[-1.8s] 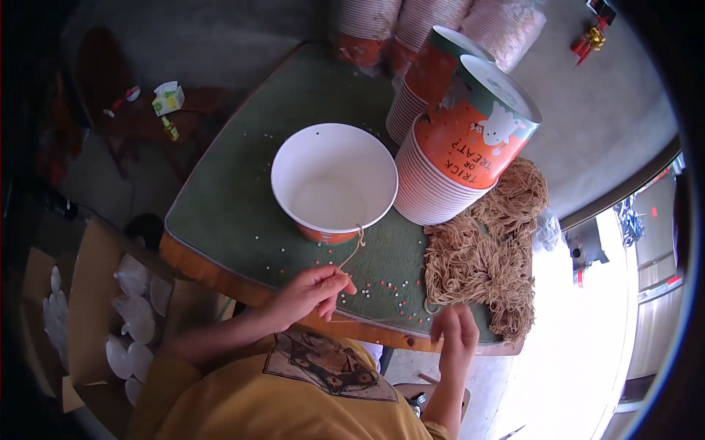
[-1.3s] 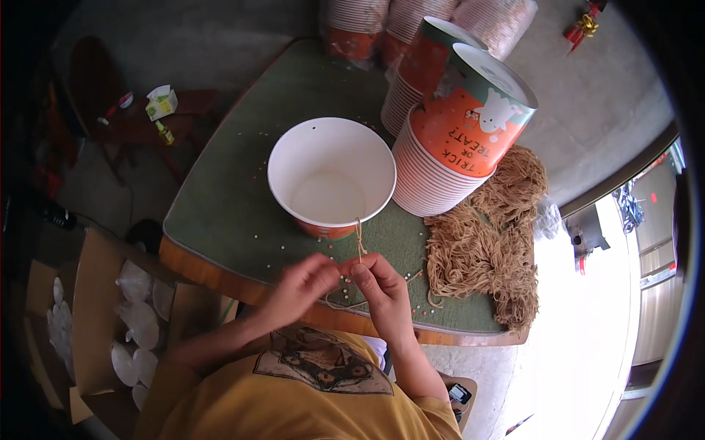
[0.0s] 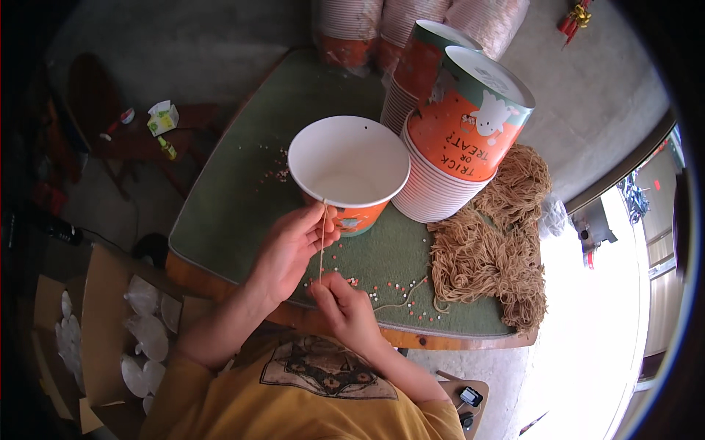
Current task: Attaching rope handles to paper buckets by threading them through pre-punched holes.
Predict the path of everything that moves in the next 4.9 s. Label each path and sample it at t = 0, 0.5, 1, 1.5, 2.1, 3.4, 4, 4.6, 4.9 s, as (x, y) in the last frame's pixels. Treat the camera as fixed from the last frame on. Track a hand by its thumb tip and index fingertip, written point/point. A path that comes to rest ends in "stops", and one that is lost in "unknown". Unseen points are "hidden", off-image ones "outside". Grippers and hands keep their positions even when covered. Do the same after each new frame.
orange Halloween paper bucket: (348, 176) (338, 172) (303, 202) (303, 202) (303, 202) (301, 198) stops
length of brown twine: (322, 269) (374, 245) (366, 199) (368, 205) (358, 195) (351, 188) (343, 187) (332, 191) (337, 189)
left hand: (315, 203)/(330, 214) (364, 233)/(362, 199) (242, 185)/(244, 178) (353, 296)/(349, 288) (309, 276)/(315, 261) (330, 238)/(324, 241) (336, 229)/(345, 209) (349, 224)/(351, 227) (353, 232)/(353, 240)
right hand: (317, 290)/(316, 292) (486, 320)/(444, 329) (440, 220)/(435, 233) (422, 244)/(405, 243) (341, 281)/(351, 278) (335, 250)/(343, 251) (341, 227)/(336, 228) (369, 236)/(369, 225) (370, 212)/(369, 201)

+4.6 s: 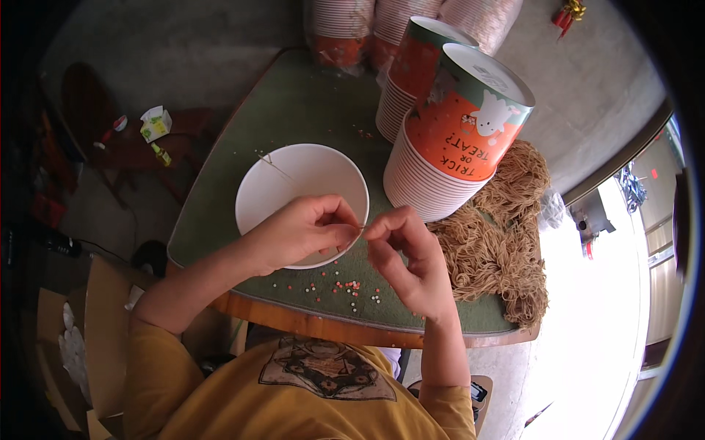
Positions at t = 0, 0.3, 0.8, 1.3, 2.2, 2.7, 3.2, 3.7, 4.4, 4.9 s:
length of brown twine: (336, 198) (341, 195) (330, 200) (307, 191) (303, 197) (310, 201) (346, 215) (351, 221) (348, 239) (338, 241)
left hand: (354, 231)/(356, 233) (358, 239)/(358, 246) (360, 233)/(359, 243) (346, 234)/(356, 229) (340, 243)/(346, 233) (344, 239)/(345, 231) (349, 241)/(350, 213) (350, 240)/(351, 216) (337, 234)/(347, 218) (320, 293)/(316, 279)
right hand: (374, 244)/(374, 232) (374, 217)/(373, 207) (357, 253)/(367, 245) (357, 254)/(359, 239) (352, 250)/(363, 246) (352, 251)/(361, 249) (361, 248)/(372, 241) (361, 242)/(363, 238) (356, 259)/(360, 258) (339, 296)/(339, 283)

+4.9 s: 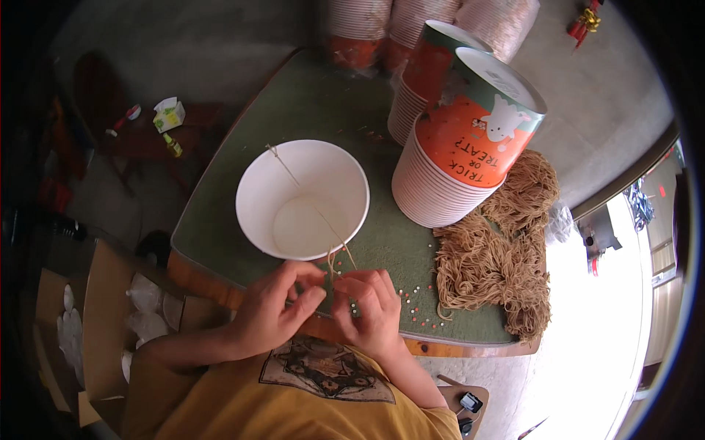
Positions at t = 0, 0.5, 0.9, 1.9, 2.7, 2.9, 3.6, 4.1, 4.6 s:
orange Halloween paper bucket: (303, 200) (310, 191) (332, 181) (292, 111) (302, 106) (310, 100) stops
orange Halloween paper bucket: (481, 119) (481, 119) (481, 119) (481, 119) (469, 111) (482, 104) (388, 156) (330, 185) (332, 189)
length of brown twine: (342, 240) (322, 231) (338, 228) (287, 150) (274, 147) (274, 147) hidden hidden hidden
left hand: (321, 291)/(317, 276) (314, 256)/(323, 260) (289, 222)/(299, 231) (289, 135)/(278, 84) (308, 91)/(293, 73) (366, 144)/(360, 96) (329, 206)/(341, 170) (345, 239)/(355, 220) (355, 298)/(362, 286)
right hand: (340, 295)/(340, 282) (321, 302)/(311, 287) (309, 309)/(303, 299) (343, 134)/(354, 122) (496, 81)/(500, 80) (517, 69)/(521, 69) (511, 249)/(510, 243) (473, 253)/(478, 253) (375, 299)/(380, 295)

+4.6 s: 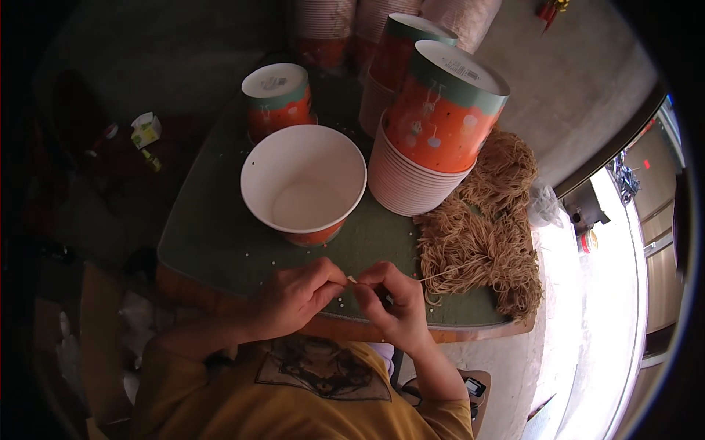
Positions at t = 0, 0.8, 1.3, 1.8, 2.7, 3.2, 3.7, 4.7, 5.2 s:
orange Halloween paper bucket: (304, 185) (292, 188) (268, 193) (278, 201) (284, 204) (288, 204) (289, 206) stops
length of brown twine: (425, 278) (424, 272) (402, 259) (410, 260) (415, 268) (425, 257) (427, 262) (416, 277) (364, 266)
left hand: (338, 291)/(343, 278) (302, 217)/(314, 201) (299, 220)/(307, 201) (313, 248)/(312, 226) (329, 227)/(323, 221) (331, 223)/(340, 204) (342, 218)/(343, 215) (351, 220)/(354, 226) (346, 229)/(353, 219)
right hand: (358, 290)/(363, 285) (351, 258)/(356, 252) (313, 257)/(317, 247) (327, 244)/(334, 235) (347, 242)/(349, 235) (339, 223)/(338, 220) (348, 245)/(344, 240) (342, 242)/(353, 237) (375, 229)/(374, 220)

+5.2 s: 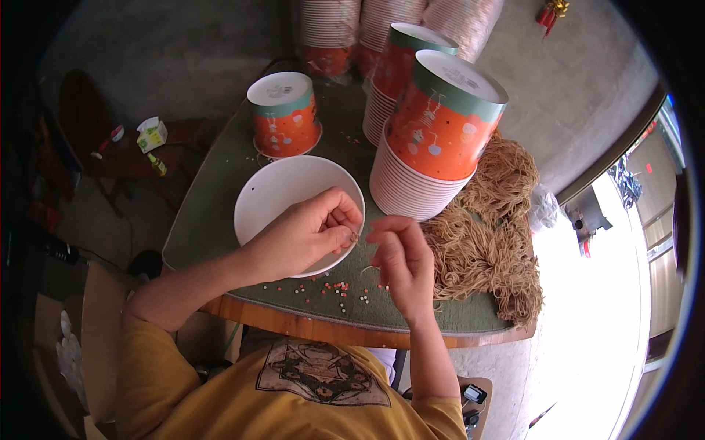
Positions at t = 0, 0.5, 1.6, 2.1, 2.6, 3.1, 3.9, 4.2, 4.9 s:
length of brown twine: (368, 272) (358, 243) (360, 249) (361, 257) (365, 279) (365, 278) (365, 281) (365, 283) (347, 258)
left hand: (350, 235)/(358, 226) (347, 238)/(361, 220) (344, 238)/(339, 229) (349, 232)/(350, 216) (351, 230)/(349, 201) (349, 230)/(346, 204) (349, 230)/(347, 208) (351, 243)/(357, 219) (332, 237)/(339, 231)
right hand: (379, 236)/(378, 227) (360, 242)/(370, 237) (351, 246)/(361, 241) (360, 239)/(365, 236) (369, 240)/(369, 232) (366, 231)/(364, 233) (365, 231)/(362, 237) (369, 227)/(361, 238) (350, 257)/(346, 265)

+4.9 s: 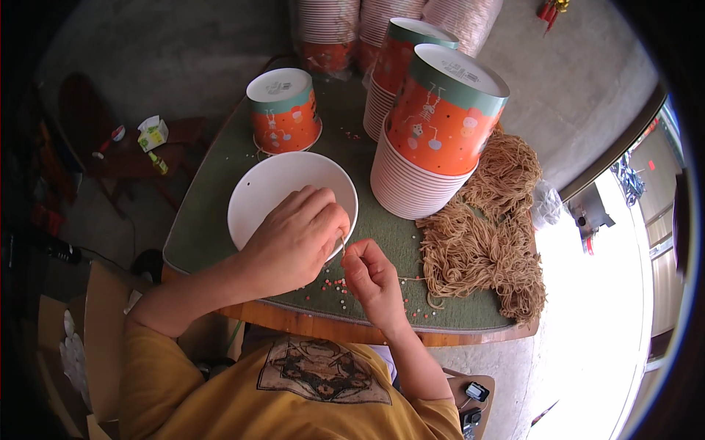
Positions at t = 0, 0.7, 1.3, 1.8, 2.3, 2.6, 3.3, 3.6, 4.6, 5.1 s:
orange Halloween paper bucket: (293, 209) (278, 206) (281, 188) (272, 186) (264, 201) (264, 201) (264, 201) (264, 201) (261, 201) (257, 198)
length of brown twine: (346, 255) (349, 316) (336, 308) (343, 256) (312, 215) (302, 215) (308, 214) (302, 215) (248, 198) (235, 186)
left hand: (330, 234)/(338, 228) (291, 283)/(295, 280) (252, 230)/(269, 239) (336, 253)/(323, 202) (210, 225)/(205, 213) (343, 299)/(322, 278) (311, 276)/(305, 273) (279, 254)/(277, 236) (290, 227)/(292, 227) (291, 212)/(294, 207)
right hand: (349, 254)/(345, 262) (288, 325)/(282, 325) (271, 318)/(274, 316) (427, 270)/(412, 267) (386, 211)/(372, 205) (361, 217)/(346, 212) (323, 283)/(316, 263) (312, 268)/(319, 266) (302, 241)/(310, 245) (310, 225)/(313, 218)

